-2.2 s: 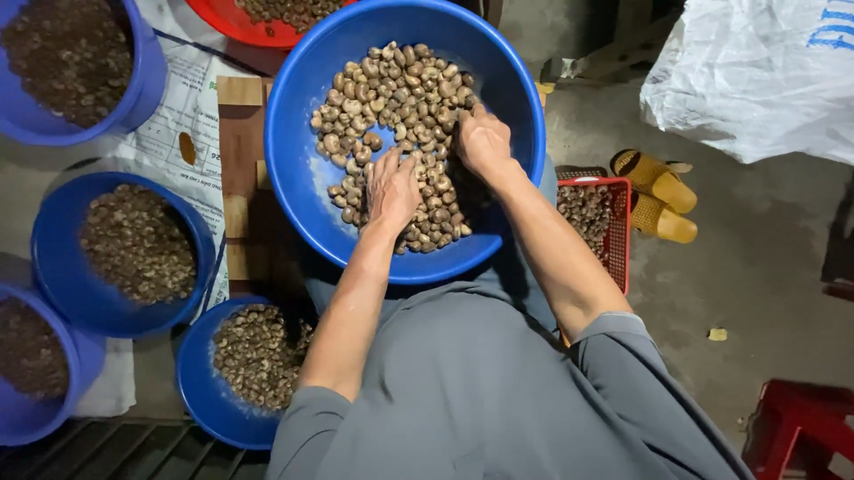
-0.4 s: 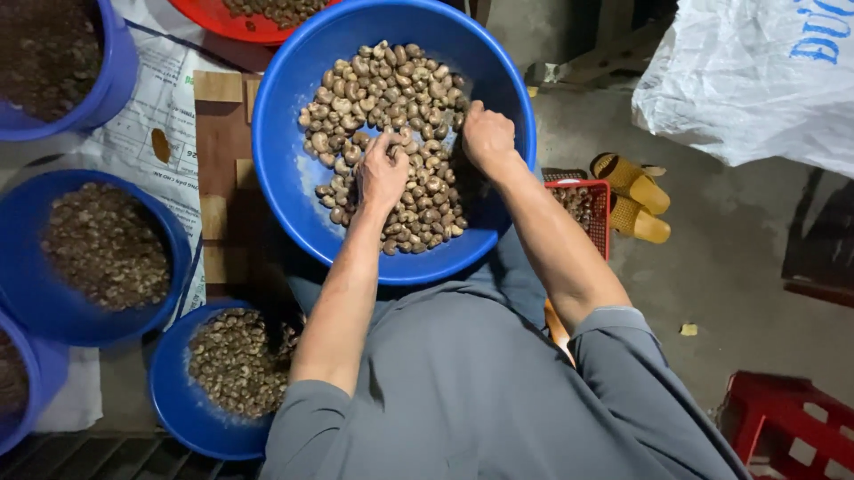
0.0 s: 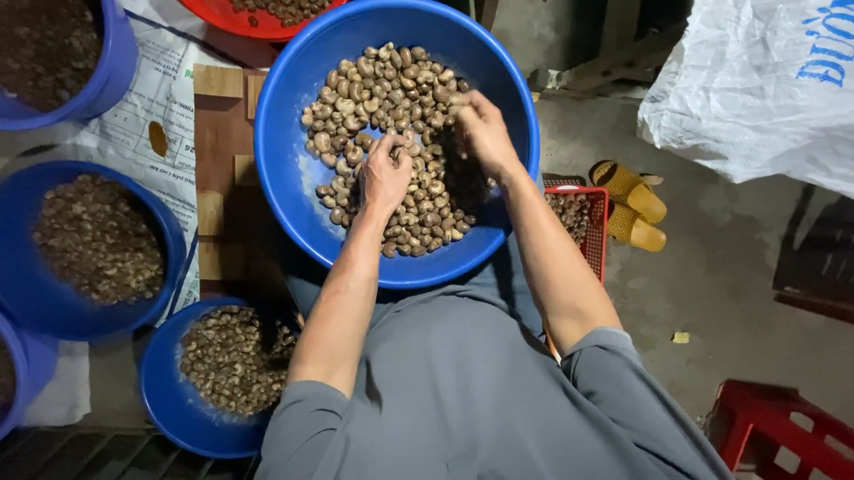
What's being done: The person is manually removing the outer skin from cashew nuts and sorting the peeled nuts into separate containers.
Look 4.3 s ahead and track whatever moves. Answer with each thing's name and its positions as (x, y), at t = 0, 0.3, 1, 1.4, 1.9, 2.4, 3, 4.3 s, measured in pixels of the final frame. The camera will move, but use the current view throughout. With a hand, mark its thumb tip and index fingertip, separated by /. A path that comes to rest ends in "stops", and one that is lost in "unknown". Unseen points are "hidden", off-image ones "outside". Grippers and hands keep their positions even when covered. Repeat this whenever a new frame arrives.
handful of cashew nuts: (462, 117) (480, 113) (465, 112) (464, 104) (452, 112) (439, 122) hidden hidden
left hand: (402, 155)/(407, 145) (404, 154)/(408, 147) (404, 156)/(407, 147) (401, 155)/(406, 146) (393, 153)/(395, 136) (373, 150)/(375, 132) (371, 140)/(362, 134) (415, 160)/(416, 126)
right hand: (459, 112)/(454, 110) (487, 71)/(479, 96) (457, 100)/(464, 109) (459, 91)/(472, 110) (441, 106)/(453, 107) (436, 84)/(433, 101) (397, 136)/(400, 133) (589, 197)/(576, 192)

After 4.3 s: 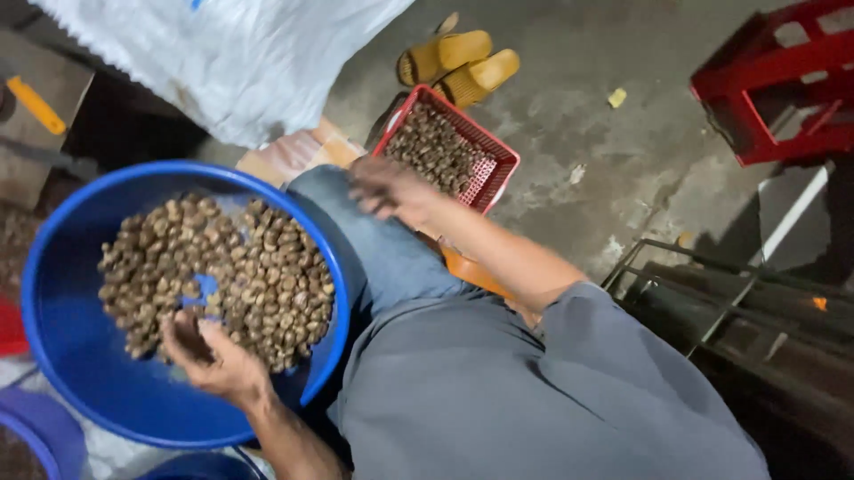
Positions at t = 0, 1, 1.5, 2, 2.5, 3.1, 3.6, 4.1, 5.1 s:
left hand: (206, 332)/(168, 322) (276, 308)/(249, 296) (277, 317)/(271, 312) (276, 324)/(258, 306) (221, 328)/(181, 322) (205, 339)/(170, 333) (203, 335)/(186, 328) (209, 334)/(197, 321) (219, 348)/(211, 346)
right hand: (355, 177)/(348, 179) (258, 199)/(236, 178) (274, 285)/(226, 276) (249, 280)/(219, 273) (245, 284)/(217, 282) (262, 303)/(227, 298) (290, 298)/(252, 283) (279, 296)/(251, 290) (235, 305)/(188, 284)

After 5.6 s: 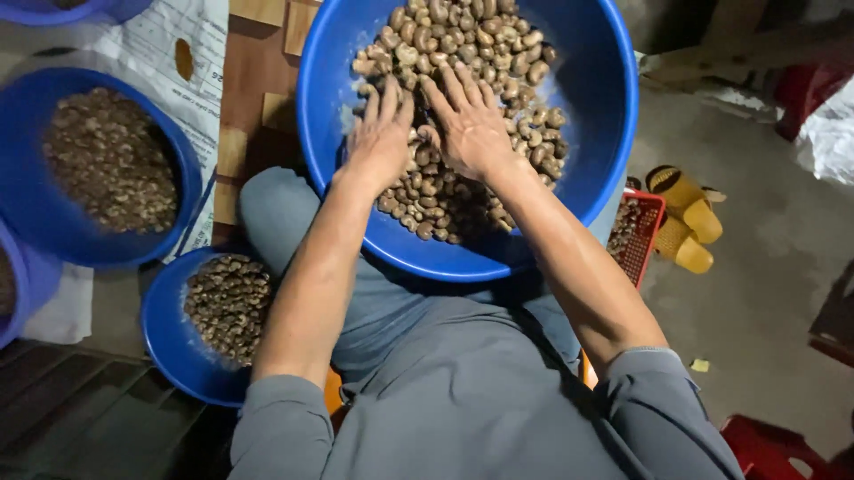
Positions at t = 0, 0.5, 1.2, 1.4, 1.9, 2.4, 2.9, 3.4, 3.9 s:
handful of cashew nuts: hidden hidden hidden hidden (338, 72) (367, 100) (370, 102) (368, 101) (363, 95)
left hand: (379, 147)/(410, 89) (343, 108)/(355, 89) (358, 99)/(358, 87) (371, 101)/(363, 79) (334, 48)/(346, 41) (372, 101)/(376, 107) (363, 110)/(374, 92) (374, 80)/(379, 81) (360, 64)/(373, 50)
right hand: (424, 128)/(431, 79) (433, 126)/(426, 93) (402, 80)/(406, 57) (415, 82)/(414, 79) (402, 123)/(401, 91) (432, 96)/(433, 97) (422, 108)/(428, 95) (489, 35)/(468, 60) (433, 79)/(412, 43)

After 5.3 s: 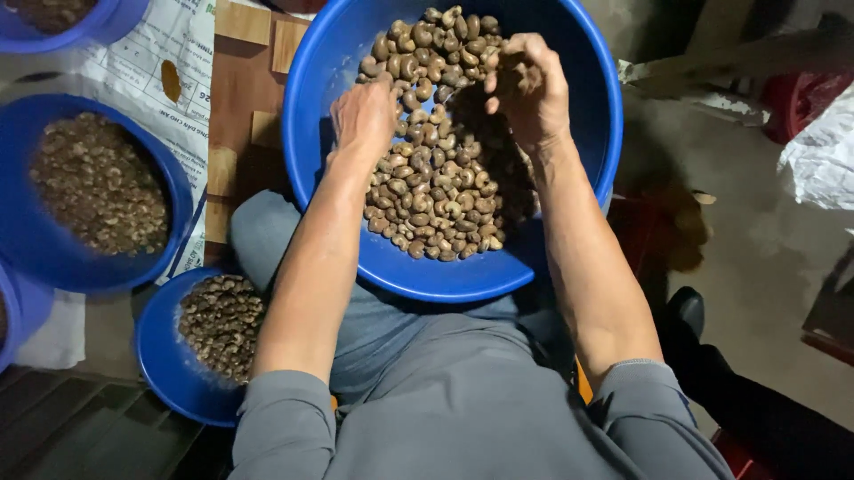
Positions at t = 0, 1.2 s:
handful of cashew nuts: (514, 80) (519, 113)
left hand: (390, 91)/(386, 91) (450, 82)/(452, 64)
right hand: (530, 46)/(510, 51) (524, 80)/(510, 87)

